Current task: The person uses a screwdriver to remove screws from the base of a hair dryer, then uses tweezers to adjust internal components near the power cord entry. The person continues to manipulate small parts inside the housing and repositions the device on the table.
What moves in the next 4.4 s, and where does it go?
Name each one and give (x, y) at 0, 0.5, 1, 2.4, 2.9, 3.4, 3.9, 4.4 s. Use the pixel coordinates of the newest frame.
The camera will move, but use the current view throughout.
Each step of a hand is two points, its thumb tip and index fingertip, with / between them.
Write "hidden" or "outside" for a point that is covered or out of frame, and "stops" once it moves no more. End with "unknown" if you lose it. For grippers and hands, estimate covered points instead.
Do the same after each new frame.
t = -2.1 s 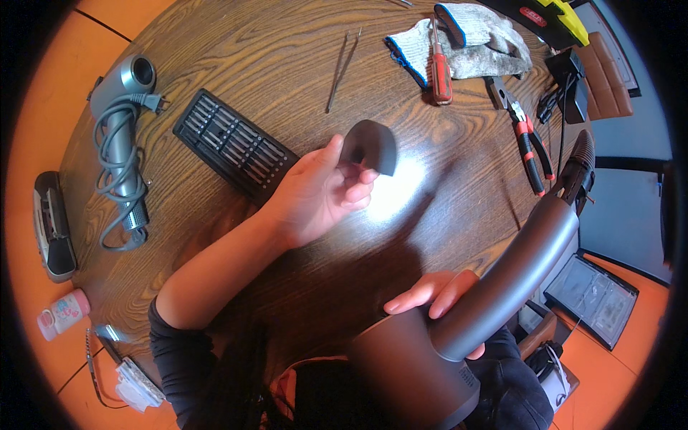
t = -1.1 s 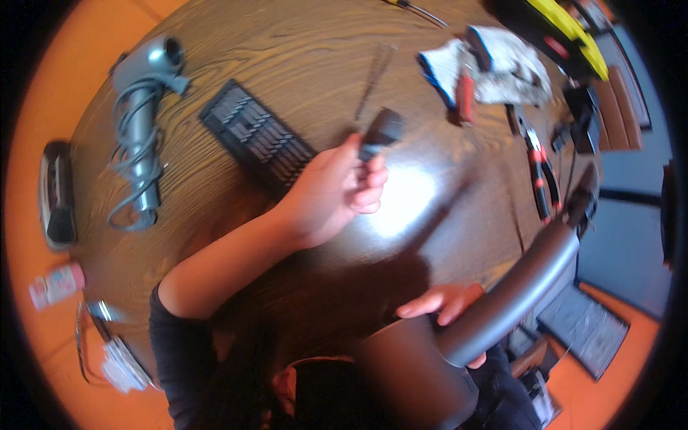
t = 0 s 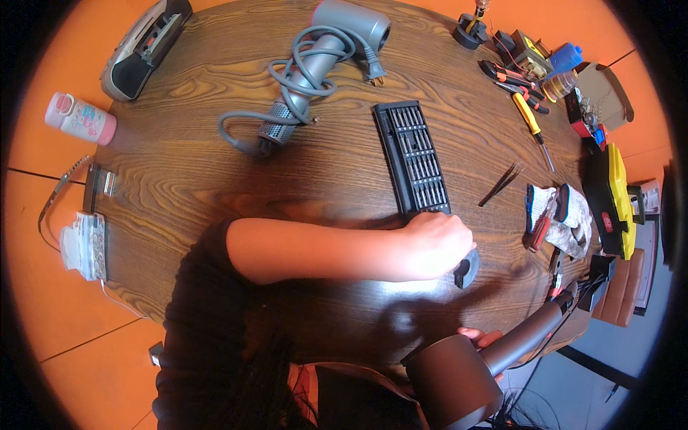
dark gray hair dryer: (492, 360) (492, 352) (478, 307) (363, 280) (357, 283) (345, 286) stops
gray half-ring magnet: (470, 269) (472, 232) (467, 223) stops
slim gray precision screwdriver: hidden hidden (408, 362) (523, 322) (511, 318) (506, 283) (542, 292) (536, 307)
left hand: (465, 252)/(445, 253) (480, 211)/(455, 208) (424, 378)/(477, 297) (360, 364)/(381, 355) (415, 308)/(438, 294) (410, 304)/(433, 297) (416, 305)/(435, 296) (418, 306)/(435, 296)
right hand: (502, 373)/(476, 342) (505, 351)/(485, 320) (466, 308)/(450, 292) (538, 305)/(531, 296) (520, 324)/(502, 297) (514, 280)/(519, 271) (564, 298)/(543, 260) (515, 310)/(581, 293)

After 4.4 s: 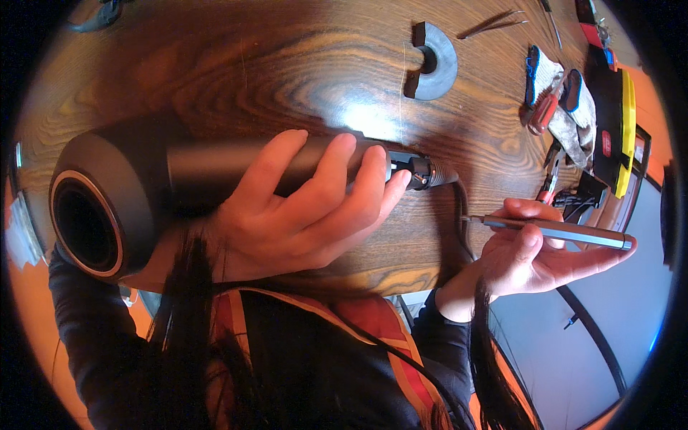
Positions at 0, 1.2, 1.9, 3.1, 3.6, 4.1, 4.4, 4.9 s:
slim gray precision screwdriver: (550, 229) (513, 262) (518, 251) (514, 251) (517, 249) (521, 246) (519, 252) (522, 238)
left hand: (358, 192)/(386, 177) (366, 200)/(394, 184) (363, 195)/(396, 181) (358, 184)/(395, 177) (364, 203)/(394, 171) (368, 194)/(383, 169) (367, 189)/(398, 169) (370, 191)/(367, 167)
right hand: (524, 229)/(609, 233) (458, 267)/(513, 228) (517, 316)/(593, 310) (547, 324)/(592, 311) (529, 283)/(547, 250) (531, 278)/(549, 240) (534, 275)/(541, 245) (533, 262)/(548, 243)

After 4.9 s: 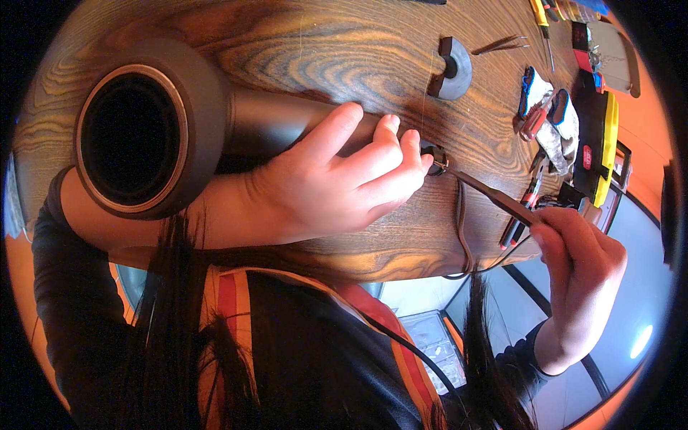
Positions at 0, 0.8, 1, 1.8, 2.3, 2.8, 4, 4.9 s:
dark gray hair dryer: (258, 123) (257, 124) (257, 124) (256, 127) (248, 130) (252, 125) (269, 120) (256, 40)
slim gray precision screwdriver: (522, 214) (522, 213) (521, 208) (528, 215) (490, 139) stops
left hand: (392, 172)/(392, 149) (391, 164)/(398, 149) (389, 164)/(397, 150) (388, 174)/(408, 155) (375, 172)/(407, 160) (370, 163)/(402, 160) (361, 168)/(407, 158) (395, 145)/(431, 115)
right hand: (531, 237)/(543, 217) (535, 231)/(544, 212) (538, 223)/(551, 204) (543, 232)/(548, 213) (485, 182)/(497, 168) (497, 175)/(515, 173) (487, 165)/(493, 162) (427, 173)/(449, 142)

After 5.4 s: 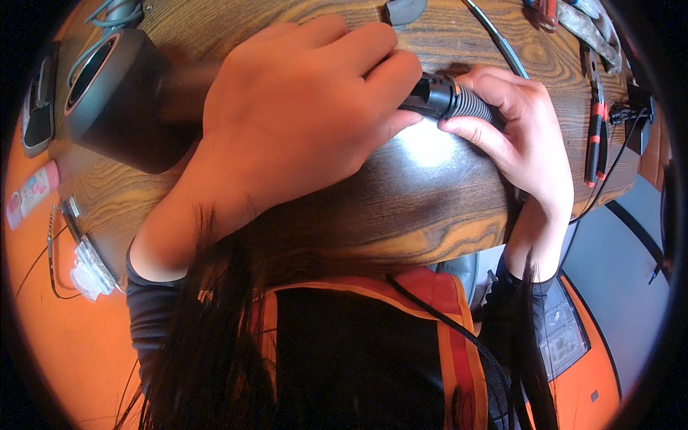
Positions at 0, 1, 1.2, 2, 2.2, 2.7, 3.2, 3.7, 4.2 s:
dark gray hair dryer: (196, 95) (214, 106) (215, 105) (204, 113) (182, 135) (173, 125) (179, 127) (186, 113) (180, 109)
left hand: (389, 115)/(396, 67) (408, 128)/(420, 65) (401, 135)/(419, 70) (390, 139)/(416, 68) (368, 156)/(376, 69) (382, 162)/(354, 90) (372, 136)/(335, 101) (375, 105)/(321, 92) (380, 96)/(321, 86)
right hand: (440, 136)/(450, 91) (435, 158)/(444, 101) (433, 153)/(441, 98) (430, 168)/(443, 97) (429, 178)/(448, 95) (430, 164)/(452, 92) (417, 166)/(433, 85) (497, 95)/(493, 61) (497, 98)/(518, 63)

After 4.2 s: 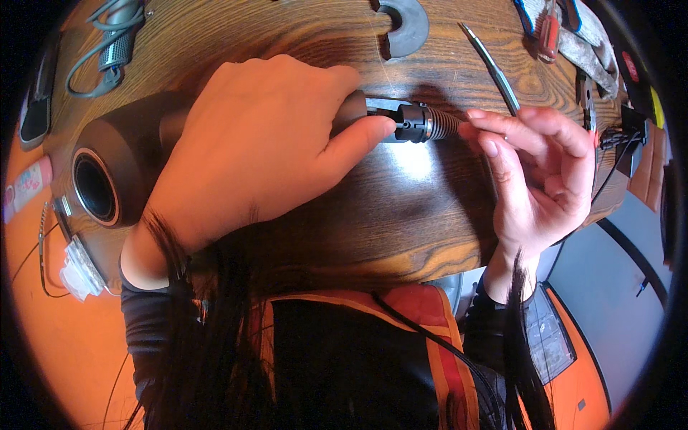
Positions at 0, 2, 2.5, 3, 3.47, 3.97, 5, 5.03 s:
small silver screw: hidden (432, 134) (424, 137) (426, 138) (421, 144) (428, 139) stops
left hand: (377, 128)/(320, 112) (409, 140)/(359, 105) (400, 129)/(352, 98) (406, 131)/(353, 105) (401, 131)/(349, 107) (394, 133)/(345, 104) (382, 140)/(339, 114) (386, 136)/(341, 110)
right hand: (489, 135)/(513, 104) (435, 142)/(443, 129) (421, 157)/(429, 127) (428, 143)/(427, 122) (431, 162)/(423, 135) (422, 153)/(435, 129) (416, 146)/(423, 125) (417, 145)/(424, 125)

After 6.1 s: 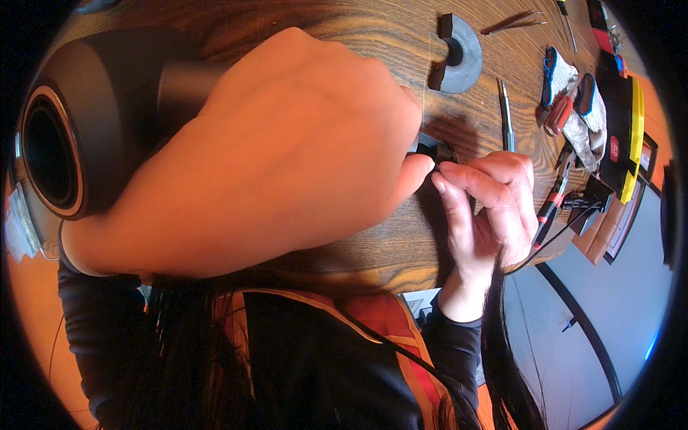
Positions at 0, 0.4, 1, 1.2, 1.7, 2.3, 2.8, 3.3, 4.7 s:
dark gray hair dryer: (187, 88) (188, 89) (189, 89) (189, 89) (190, 90) (194, 96) (196, 95) (192, 97) (204, 100)
slim gray precision screwdriver: (507, 129) (507, 129) (507, 129) (507, 129) (507, 129) (503, 140) (577, 285) (550, 268) (505, 382)
left hand: (420, 161)/(385, 119) (443, 168)/(405, 122) (394, 163)/(365, 123) (396, 164)/(365, 122) (400, 165)/(366, 122) (399, 154)/(348, 122) (401, 157)/(356, 123) (400, 168)/(363, 124) (408, 169)/(360, 128)
right hand: (425, 177)/(452, 163) (426, 177)/(452, 163) (422, 183)/(453, 161) (418, 181)/(449, 160) (427, 185)/(453, 161) (507, 175)/(504, 149) (568, 281)/(595, 330) (528, 257)/(590, 267) (467, 394)/outside

